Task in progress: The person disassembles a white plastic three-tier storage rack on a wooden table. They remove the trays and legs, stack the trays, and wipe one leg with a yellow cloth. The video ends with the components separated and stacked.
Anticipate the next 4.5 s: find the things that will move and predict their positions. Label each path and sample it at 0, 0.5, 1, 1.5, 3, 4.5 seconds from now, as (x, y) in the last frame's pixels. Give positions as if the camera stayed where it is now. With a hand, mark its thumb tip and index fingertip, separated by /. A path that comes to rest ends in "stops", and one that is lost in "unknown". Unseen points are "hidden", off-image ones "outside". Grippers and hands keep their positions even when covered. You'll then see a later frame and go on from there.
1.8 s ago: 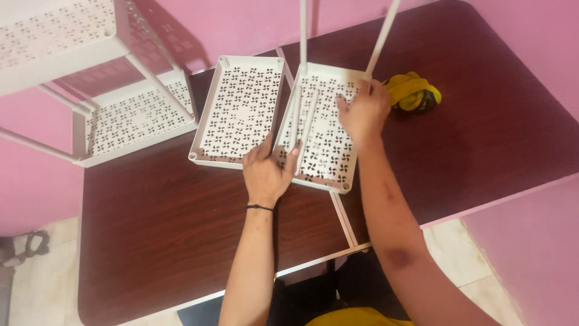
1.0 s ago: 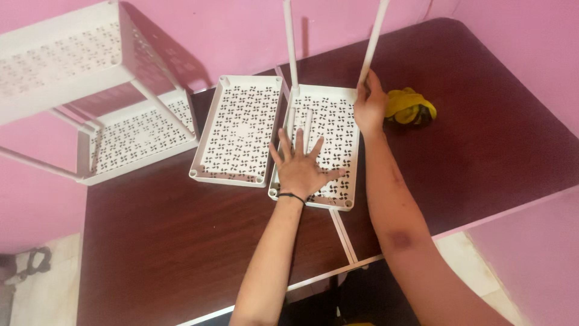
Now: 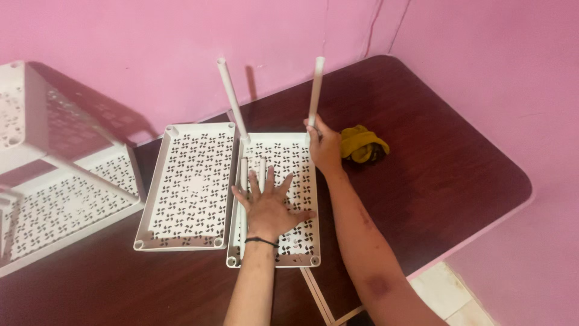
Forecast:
white plastic leg: (315, 95) (316, 93) (317, 95) (317, 97) (318, 94) (281, 218)
left hand: (317, 217)/(289, 175) (316, 216)/(290, 175) (316, 219)/(290, 177) (315, 222)/(290, 178) (315, 223)/(290, 179) (252, 204)/(242, 185)
right hand: (309, 125)/(311, 109) (305, 122)/(311, 115) (308, 123)/(314, 114) (304, 124)/(313, 113) (305, 123)/(308, 116) (255, 157)/(266, 153)

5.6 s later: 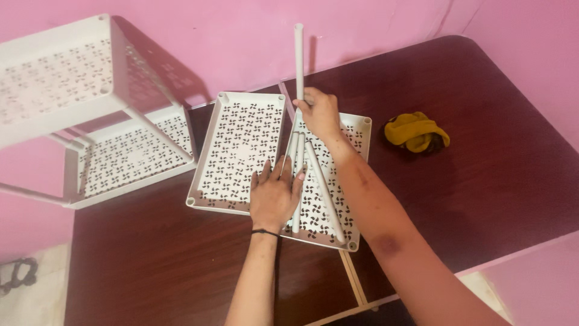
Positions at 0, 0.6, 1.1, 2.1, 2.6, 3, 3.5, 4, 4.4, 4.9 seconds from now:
white perforated tray: (326, 179) (327, 179) (327, 180) (327, 179) (331, 171) (335, 179) (335, 179) (301, 176) (228, 175) (234, 165)
white plastic leg: (299, 72) (300, 69) (299, 67) (319, 64) (328, 168) (260, 165) stops
left hand: (302, 175)/(288, 159) (304, 175)/(288, 159) (303, 176)/(288, 159) (305, 175)/(288, 158) (300, 172)/(289, 159) (306, 180)/(295, 177) (302, 189)/(296, 186) (262, 191)/(258, 194) (191, 202)/(184, 185) (197, 186)/(188, 170)
right hand: (294, 100)/(297, 92) (295, 101)/(308, 89) (293, 99)/(303, 88) (301, 102)/(312, 86) (323, 199)/(337, 196) (332, 173)/(345, 164) (351, 179)/(357, 168) (349, 173)/(342, 160) (271, 166)/(265, 158) (271, 160)/(271, 147)

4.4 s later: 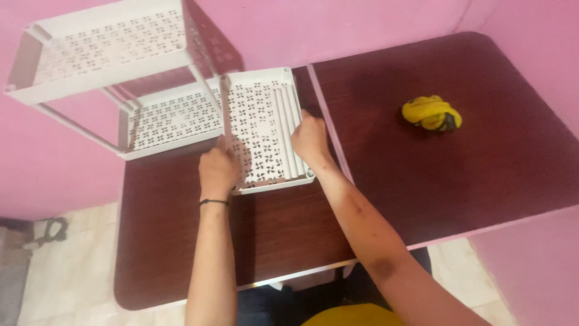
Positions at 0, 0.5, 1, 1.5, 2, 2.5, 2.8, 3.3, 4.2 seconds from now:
white perforated tray: (266, 129) (267, 122) (268, 120) (270, 119) (299, 104) (360, 88) (361, 74) (372, 57) (374, 48)
white perforated tray: (271, 188) (271, 188) (271, 188) (278, 179) (301, 167) (341, 145) (343, 129) (367, 94) (371, 87)
left hand: (234, 148)/(227, 135) (236, 140)/(229, 126) (237, 136)/(230, 129) (270, 181)/(245, 145) (288, 167)/(270, 130) (313, 133)/(317, 94) (300, 96)/(284, 80) (325, 70)/(306, 67) (340, 98)/(327, 65)
right hand: (303, 125)/(299, 117) (302, 123)/(302, 112) (301, 122)/(303, 115) (299, 117)/(298, 108) (328, 103)/(327, 98) (365, 98)/(392, 99) (354, 98)/(385, 99) (356, 86)/(382, 90) (411, 66)/(435, 56)

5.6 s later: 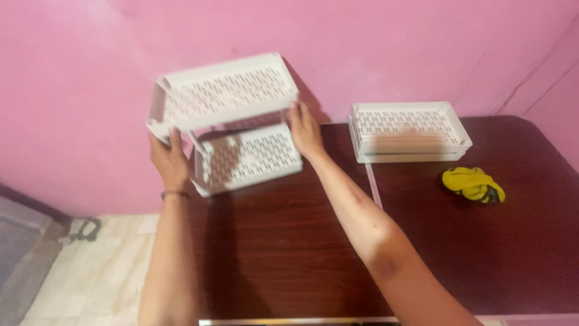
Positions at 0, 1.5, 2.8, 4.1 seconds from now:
white perforated rack tray: (224, 93) (298, 123) (319, 101) (307, 112)
white tray with four legs: (248, 158) (310, 188) (328, 186) (305, 179)
left hand: (173, 128)/(170, 128) (269, 177)/(240, 169) (323, 164)/(290, 141) (360, 191)/(359, 156)
right hand: (294, 104)/(292, 101) (396, 135)/(409, 120) (377, 154)/(360, 162) (391, 159)/(391, 150)

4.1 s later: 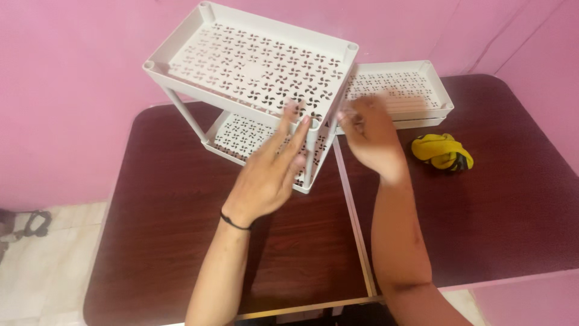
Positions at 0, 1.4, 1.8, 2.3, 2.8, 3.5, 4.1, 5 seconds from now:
white perforated rack tray: (253, 69) (260, 71) (258, 70) (252, 70) (260, 83) (255, 64) (255, 64) (226, 84)
white tray with four legs: (258, 145) (272, 147) (269, 147) (267, 145) (285, 156) (271, 161) (280, 160) (254, 163)
left hand: (305, 150)/(301, 111) (212, 126)/(158, 107) (208, 127)/(157, 110) (234, 125)/(188, 113) (191, 122)/(137, 99) (256, 142)/(209, 113) (283, 154)/(252, 117) (182, 128)/(90, 102)
right hand: (343, 117)/(343, 109) (369, 96)/(353, 119) (367, 91)/(344, 93) (322, 109)/(326, 98) (268, 159)/(246, 177) (326, 124)/(312, 141) (347, 96)/(338, 89) (319, 118)/(321, 68)

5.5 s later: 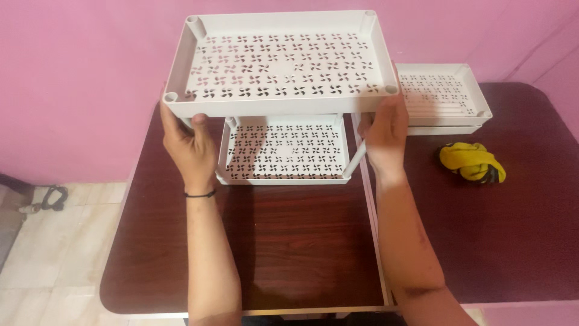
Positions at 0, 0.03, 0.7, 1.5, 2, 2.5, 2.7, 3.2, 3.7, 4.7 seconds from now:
white perforated rack tray: (282, 65) (284, 65) (247, 44) (392, 163) (387, 172) (390, 175) (397, 172) stops
white tray with four legs: (284, 150) (285, 150) (275, 134) (275, 134) (275, 134) (275, 134) (275, 134) (273, 121) (275, 122) (270, 122)
left hand: (202, 112)/(174, 86) (201, 111)/(171, 86) (178, 103)/(139, 86) (358, 208)/(341, 188) (342, 215)/(329, 201) (326, 192)/(311, 175) (234, 150)/(214, 156) (229, 149)/(214, 146) (247, 152)/(219, 150) (286, 166)/(284, 145)
right hand: (396, 94)/(370, 88) (394, 95)/(370, 89) (348, 75)/(346, 49) (457, 173)/(455, 172) (452, 180)/(452, 176) (440, 172)/(456, 165) (390, 145)/(398, 137) (335, 119)/(334, 107) (330, 123)/(334, 109) (320, 128)/(322, 117)

